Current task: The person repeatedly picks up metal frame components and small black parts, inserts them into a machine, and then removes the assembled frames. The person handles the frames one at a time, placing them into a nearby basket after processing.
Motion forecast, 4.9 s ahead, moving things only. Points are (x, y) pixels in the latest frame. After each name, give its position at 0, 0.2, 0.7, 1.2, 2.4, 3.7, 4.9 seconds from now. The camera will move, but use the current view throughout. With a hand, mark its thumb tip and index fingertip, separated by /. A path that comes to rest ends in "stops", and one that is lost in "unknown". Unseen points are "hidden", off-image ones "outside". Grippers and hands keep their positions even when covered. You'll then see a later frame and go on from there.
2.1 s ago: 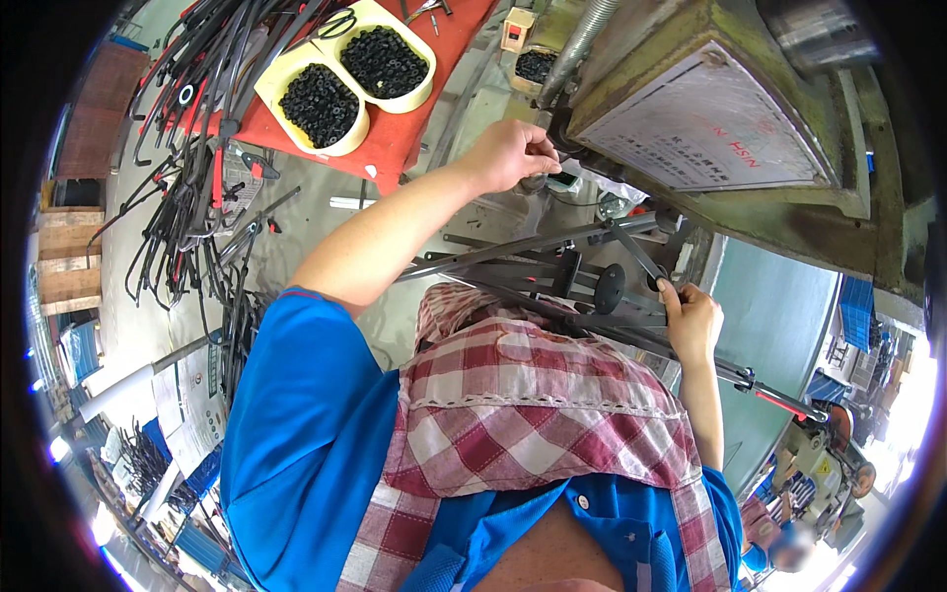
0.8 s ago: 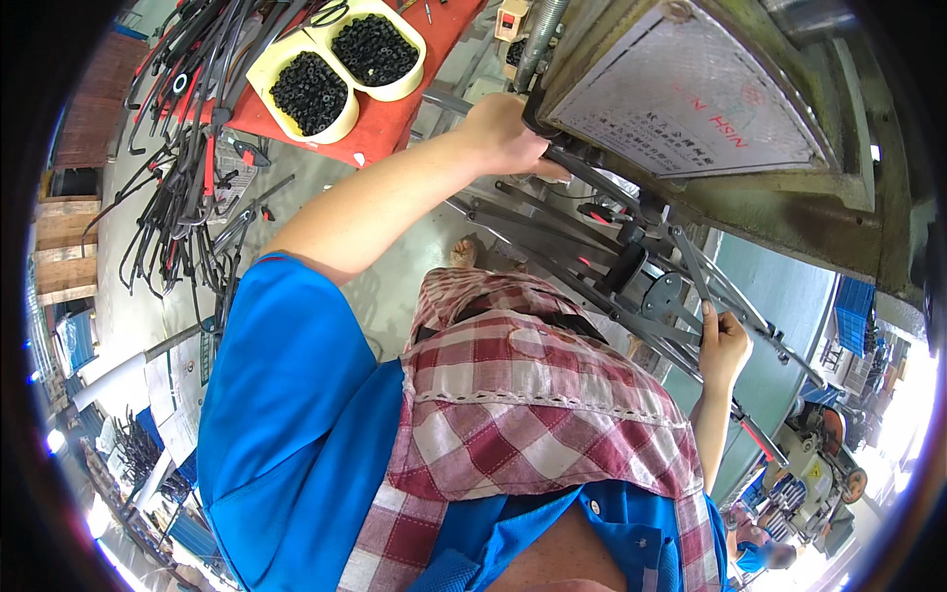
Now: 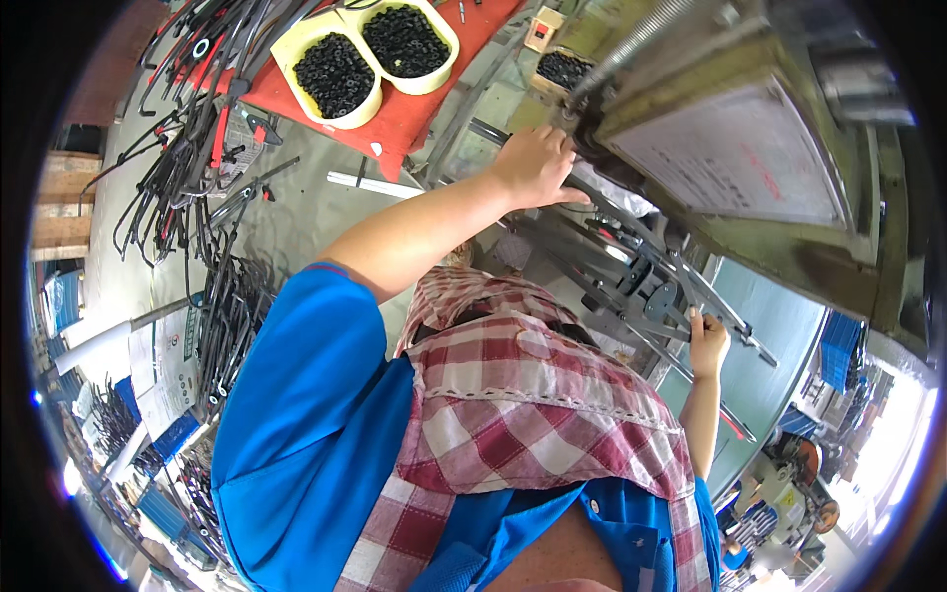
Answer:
folding metal frame assembly: (639, 274) (649, 279) (635, 288) (635, 288) (638, 293) (643, 296) (662, 268)
left hand: (582, 196)/(565, 149) (440, 76)/(442, 63) (363, 96)/(357, 94) (571, 170)/(559, 154) (534, 224)/(537, 229) (586, 186)/(571, 165) (587, 178)/(581, 173)
right hand: (693, 311)/(699, 337) (706, 314)/(717, 328) (674, 140)/(683, 141) (653, 118)/(655, 113) (666, 132)/(672, 127) (598, 168)/(599, 154) (612, 195)/(608, 188)

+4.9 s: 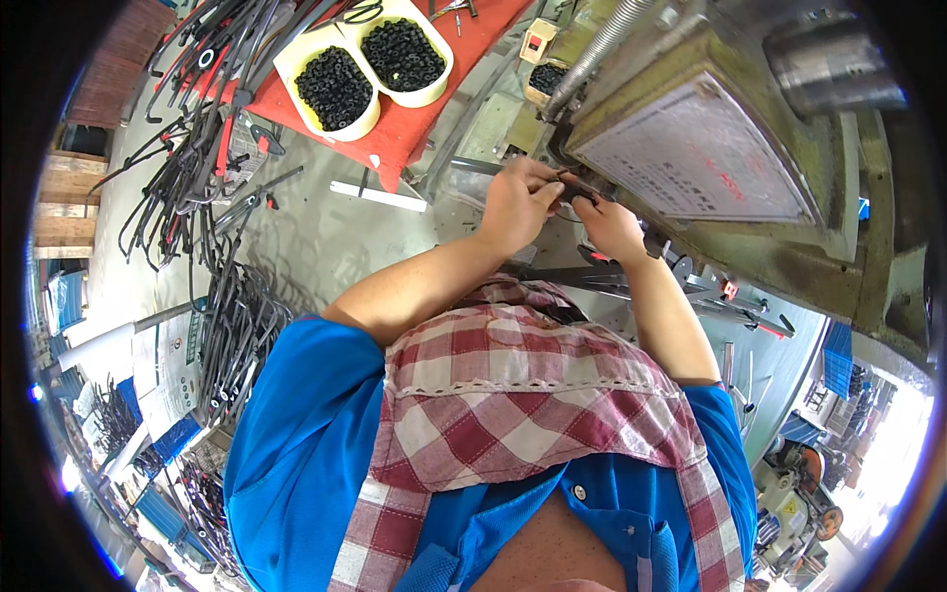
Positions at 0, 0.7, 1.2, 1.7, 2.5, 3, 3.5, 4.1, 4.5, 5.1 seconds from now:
folding metal frame assembly: (629, 266) (649, 267) (630, 283) (629, 279) (626, 289) (625, 293) (625, 291) (762, 324) hidden hidden
left hand: (554, 183)/(549, 178) (551, 174)/(552, 175) (548, 169)/(548, 171) (550, 164)/(546, 169) (550, 170)/(538, 182) (575, 196)/(567, 232) (588, 212)/(570, 236) (660, 369)/(668, 338) (545, 300)/(537, 291) (461, 272)/(458, 268)
right hand: (579, 198)/(577, 191) (661, 301)/(692, 282) (636, 350)/(661, 342) (618, 346)/(640, 333) (595, 355)/(615, 351) (601, 358)/(618, 354) (607, 363)/(622, 361) (773, 373)/(788, 360) (640, 118)/(643, 109) (609, 102)/(613, 97)

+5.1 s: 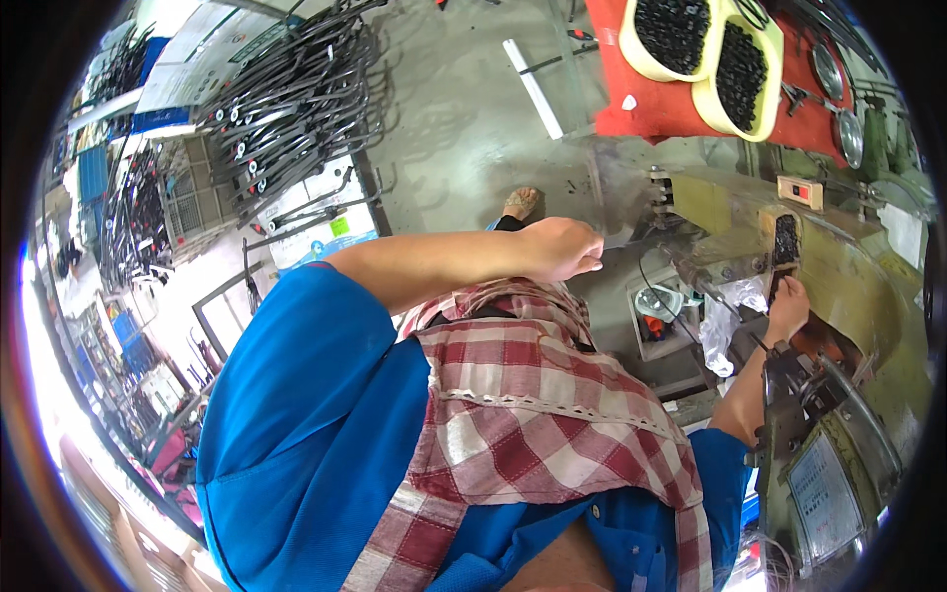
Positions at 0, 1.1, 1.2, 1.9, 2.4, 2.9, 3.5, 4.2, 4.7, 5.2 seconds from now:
long hinged metal tube frame: (308, 225) (308, 225) (308, 225) (327, 217) (380, 225) (532, 335) (675, 364) (699, 339) (679, 302) (655, 312)
left hand: (595, 270)/(590, 260) (427, 248)/(429, 247) (396, 221)/(391, 223) (359, 202)/(360, 222) (397, 281)/(397, 254) (484, 255)/(515, 244) (670, 316)/(683, 280) (729, 319)/(752, 314) (732, 258)/(721, 235) (710, 87)/(705, 86)
right hand: (783, 279)/(787, 278) (782, 305)/(777, 312) (752, 327)/(767, 345) (409, 200)/(414, 200) (421, 269)/(446, 233) (587, 474)/(606, 428) (668, 408)/(680, 411) (696, 404)/(710, 400) (692, 373)/(701, 367) (693, 372)/(703, 367)

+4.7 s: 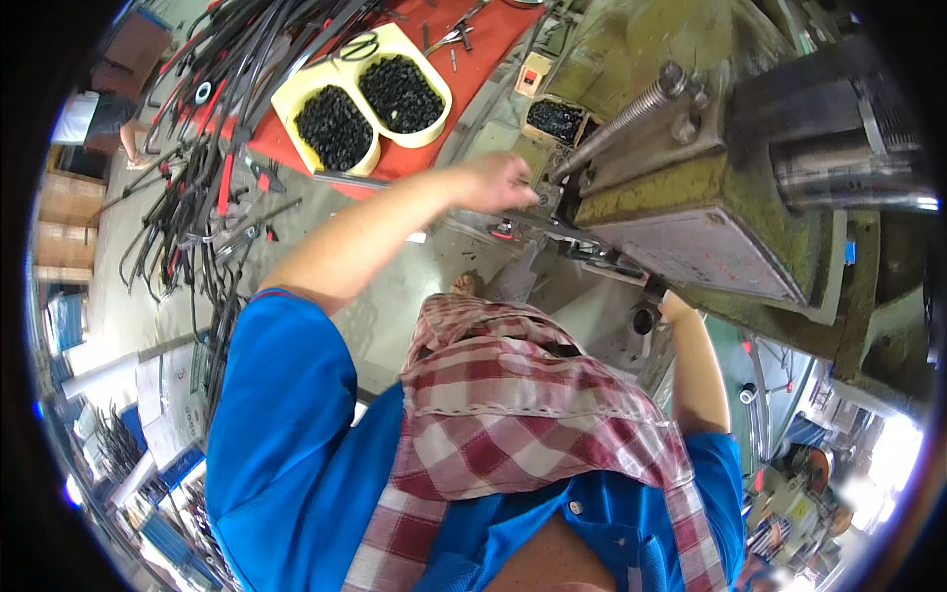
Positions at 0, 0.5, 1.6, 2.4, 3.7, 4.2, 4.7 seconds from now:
long hinged metal tube frame: (584, 241) (592, 261) (618, 226) (634, 229) (634, 229) (591, 235) (584, 245)
folding metal linkage with red clips: (762, 388) (762, 388) (800, 411) (728, 441) (657, 451) (555, 388) (550, 360)
left hand: (533, 192)/(517, 186) (410, 113)/(410, 115) (496, 195)/(491, 205) (670, 360)/(672, 349) (635, 387)/(613, 387) (565, 263)/(560, 265) (562, 245)/(562, 231)
right hand: (648, 271)/(652, 255) (648, 268)/(655, 253) (773, 363)/(781, 360) (691, 458)/(702, 450) (682, 428)/(684, 445) (609, 333)/(624, 352) (607, 313)/(621, 327)

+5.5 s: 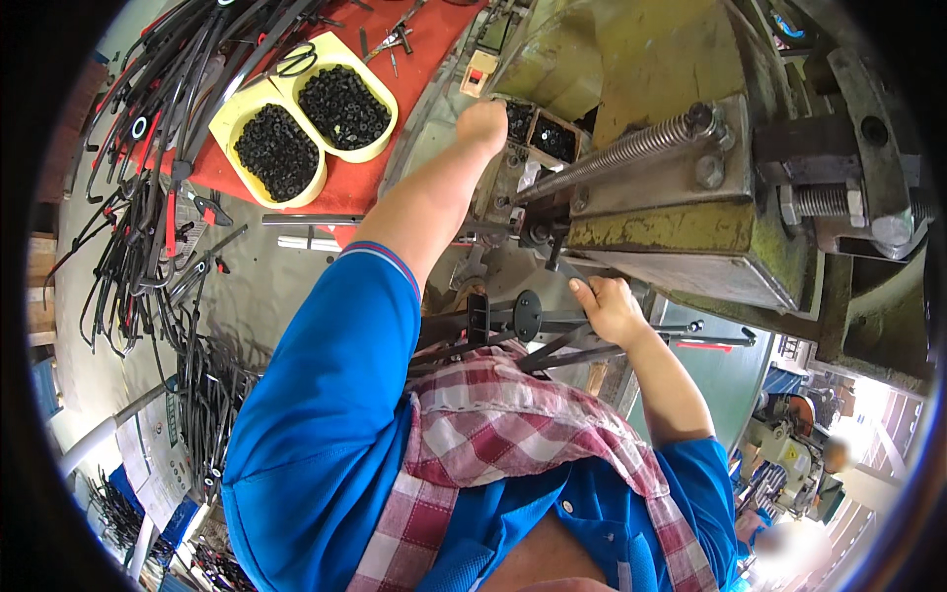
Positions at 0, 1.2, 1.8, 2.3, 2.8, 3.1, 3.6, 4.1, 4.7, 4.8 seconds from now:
long hinged metal tube frame: (533, 234) (574, 260) (561, 280) (616, 276) (619, 281) (609, 278) (609, 279) (564, 268) stops
folding metal linkage with red clips: (530, 326) (574, 329) (565, 336) (615, 342) (621, 342) (617, 335) (617, 345) (587, 343) stops
left hand: (501, 118)/(498, 121) (528, 220)/(524, 203) (468, 274)/(442, 261) (556, 240)/(537, 203) (573, 247)/(577, 197) (553, 248)/(531, 210) (304, 170)/(301, 161) (313, 174)/(310, 170) (327, 169)/(327, 167) (314, 164)/(315, 163)
right hand: (571, 285)/(589, 294) (624, 315)/(641, 333) (614, 322)/(633, 335) (672, 334)/(684, 355) (673, 326)/(679, 349) (664, 318)/(673, 340) (674, 300)/(684, 304) (593, 156)/(597, 152) (610, 146)/(614, 138) (607, 135)/(611, 136)

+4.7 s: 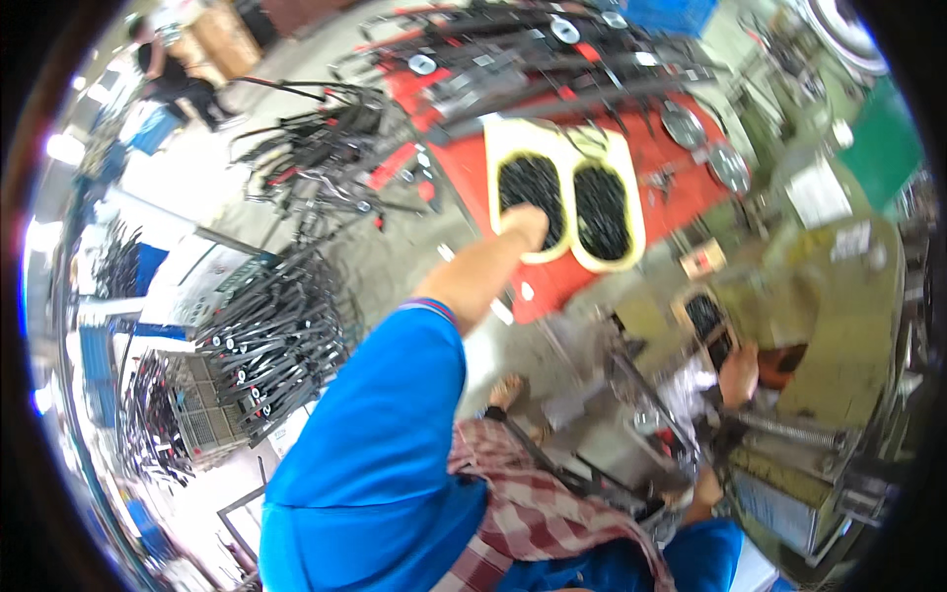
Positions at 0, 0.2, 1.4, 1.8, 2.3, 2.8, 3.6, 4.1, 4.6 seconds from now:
long hinged metal tube frame: (666, 414) (666, 414) (701, 455) (707, 465) (702, 458) (710, 452) (699, 449) (699, 446) (709, 469)
folding metal linkage with red clips: (607, 481) (607, 481) (607, 481) (607, 481) (624, 495) (641, 505) (644, 499) (644, 486) (676, 489)
left hand: (525, 228)/(524, 226) (521, 218)/(520, 216) (660, 410)/(653, 405) (665, 401)/(658, 390) (573, 460)/(575, 453) (662, 396)/(657, 398) (607, 453)/(598, 444) (647, 414)/(640, 412) (660, 391)/(653, 391)
right hand: (732, 346)/(737, 341) (734, 336)/(736, 339) (688, 435)/(688, 429) (678, 437)/(684, 434) (680, 431)/(683, 428) (688, 423)/(696, 413) (660, 400)/(663, 392) (660, 402)/(665, 394) (656, 498)/(670, 494)

